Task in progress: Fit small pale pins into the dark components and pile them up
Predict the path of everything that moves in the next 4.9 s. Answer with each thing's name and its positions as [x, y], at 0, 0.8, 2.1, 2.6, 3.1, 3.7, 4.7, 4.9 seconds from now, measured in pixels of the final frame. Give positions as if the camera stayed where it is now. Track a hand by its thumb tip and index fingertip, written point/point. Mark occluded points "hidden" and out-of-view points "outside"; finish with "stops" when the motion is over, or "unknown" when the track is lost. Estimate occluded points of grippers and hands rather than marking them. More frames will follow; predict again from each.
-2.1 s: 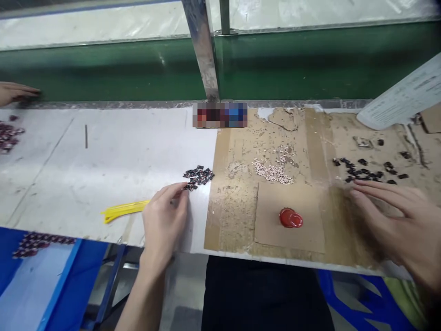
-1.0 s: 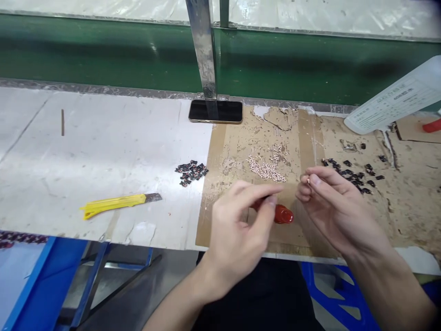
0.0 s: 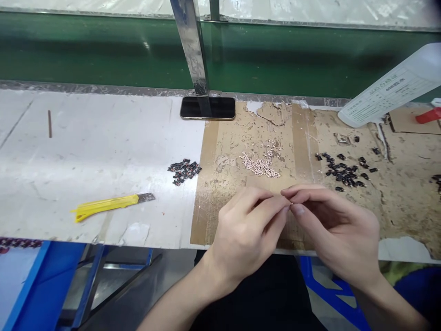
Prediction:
small dark component: hidden [251, 207] [292, 223] hidden hidden hidden hidden hidden
small dark component: hidden hidden hidden hidden [176, 181] [177, 192] hidden hidden
small pale pin: [291, 203] [283, 216] [296, 224] hidden hidden hidden hidden hidden
left hand: [283, 204]/[291, 206] [252, 212]/[256, 204] [294, 222]/[289, 219] [297, 229]/[280, 198] [179, 185]/[175, 175] [180, 193]/[185, 189] [289, 194]/[302, 195] [289, 200]/[300, 202]
right hand: [291, 205]/[289, 205] [288, 219]/[284, 217] [293, 228]/[297, 219] unknown

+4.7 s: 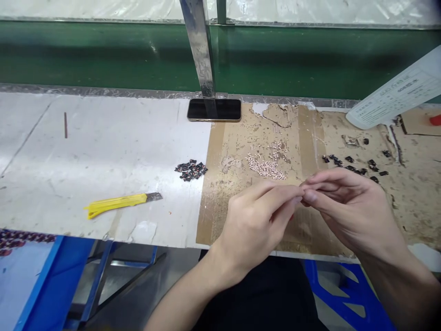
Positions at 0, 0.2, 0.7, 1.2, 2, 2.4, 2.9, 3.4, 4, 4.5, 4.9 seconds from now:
small dark component: hidden hidden hidden [254, 207] [293, 228] [292, 226] [303, 226] [343, 191] [342, 199] stops
small pale pin: hidden hidden [309, 218] [290, 218] [298, 225] [295, 226] hidden hidden hidden hidden hidden
small pale pin: hidden hidden hidden hidden hidden hidden hidden hidden hidden [302, 188] [303, 199]
left hand: [296, 196]/[310, 197] [297, 203]/[308, 205] [300, 218]/[309, 220] [251, 209]/[258, 202] [289, 227]/[291, 220] [291, 228]/[290, 221] [317, 235]/[293, 218] [191, 161]/[198, 159] [189, 156]/[196, 153] [284, 196]/[293, 192] [293, 203]/[304, 202]
right hand: [301, 196]/[307, 181] [303, 202]/[307, 191] [305, 216]/[307, 221] [295, 220]/[293, 218] [298, 224]/[298, 229] [295, 230]/[295, 225] unknown

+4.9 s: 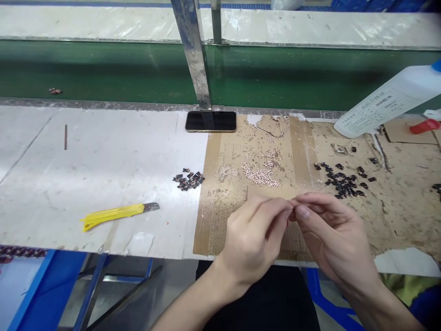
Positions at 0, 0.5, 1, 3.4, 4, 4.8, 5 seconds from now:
small dark component: hidden hidden [252, 217] [336, 199] [340, 204] stops
small dark component: hidden hidden hidden [183, 191] [190, 200] hidden hidden
small pale pin: [294, 207] [294, 221] [287, 225] hidden hidden hidden hidden
left hand: [285, 210]/[295, 210] [289, 222]/[294, 220] [254, 220]/[256, 214] [189, 190]/[189, 184] [193, 201]/[189, 199] [242, 214]/[251, 206] [280, 224]/[292, 220]
right hand: [295, 209]/[299, 200] [293, 220]/[294, 226] [292, 228]/[289, 227] [338, 207]/[334, 196] [265, 175]/[260, 180] [286, 212]/[292, 198] [290, 225]/[296, 206]

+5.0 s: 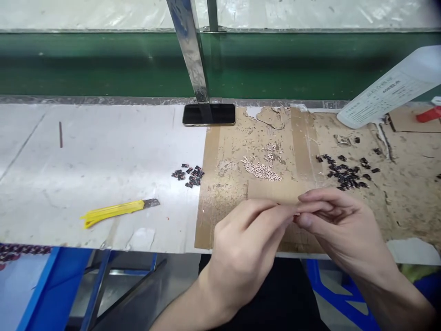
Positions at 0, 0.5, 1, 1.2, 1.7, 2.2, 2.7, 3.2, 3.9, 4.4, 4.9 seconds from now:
small dark component: hidden hidden hidden hidden hidden [295, 230] [297, 233] [310, 228] [325, 209] [336, 197] [336, 197]
small dark component: hidden hidden hidden hidden hidden hidden hidden hidden [192, 184] [186, 188] [245, 194]
small pale pin: [294, 205] [291, 213] [296, 220] [298, 222] [286, 219] [301, 227] [298, 230] hidden hidden hidden hidden
left hand: [282, 217]/[295, 214] [278, 213]/[290, 216] [286, 226]/[294, 229] [263, 217]/[269, 215] [251, 214]/[259, 206] [285, 228]/[295, 223] [293, 227]/[297, 226] [323, 244]/[298, 228] [194, 187]/[194, 179] [188, 193]/[187, 178] [247, 196]/[254, 190]
right hand: [293, 218]/[298, 199] [288, 215]/[291, 210] [300, 225]/[303, 231] [300, 222]/[301, 224] [292, 221]/[290, 222] [298, 226]/[303, 232] [296, 232]/[298, 234] [299, 235]/[302, 230] [321, 188]/[319, 184] [274, 173]/[266, 177] [290, 173]/[290, 169]

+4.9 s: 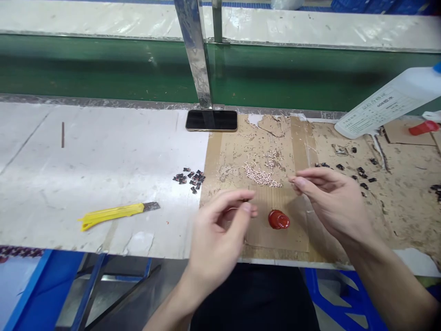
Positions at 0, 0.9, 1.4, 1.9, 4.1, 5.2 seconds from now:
small dark component: [246, 200] hidden hidden hidden [337, 208] hidden
small pale pin: [291, 179] [298, 217] [291, 222] [287, 226] hidden hidden
left hand: [248, 202]/[255, 196] [290, 217]/[299, 219] [290, 235]/[298, 234] [249, 220]/[255, 209] [200, 194]/[198, 189] [202, 211]/[205, 208]
right hand: [289, 180]/[290, 176] [296, 219]/[299, 215] [297, 227]/[300, 234] [290, 225]/[288, 226] [346, 216]/[347, 211] [281, 175]/[278, 174]

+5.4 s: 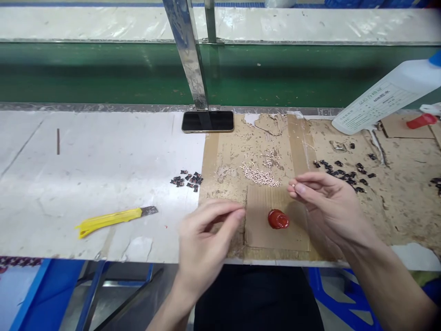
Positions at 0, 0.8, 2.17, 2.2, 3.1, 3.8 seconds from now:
small dark component: hidden hidden hidden hidden [267, 225] [291, 237]
small pale pin: [291, 186] hidden [307, 242] [307, 243] [300, 230] [295, 238]
left hand: [239, 211]/[245, 208] [315, 234]/[302, 227] [302, 242]/[311, 245] [302, 242]/[311, 246] [267, 225]/[266, 216] [293, 236]/[290, 227]
right hand: [293, 186]/[293, 181] [296, 226]/[306, 214] [303, 240]/[305, 245] [303, 239]/[306, 245] [300, 226]/[301, 232] [295, 237]/[297, 240]

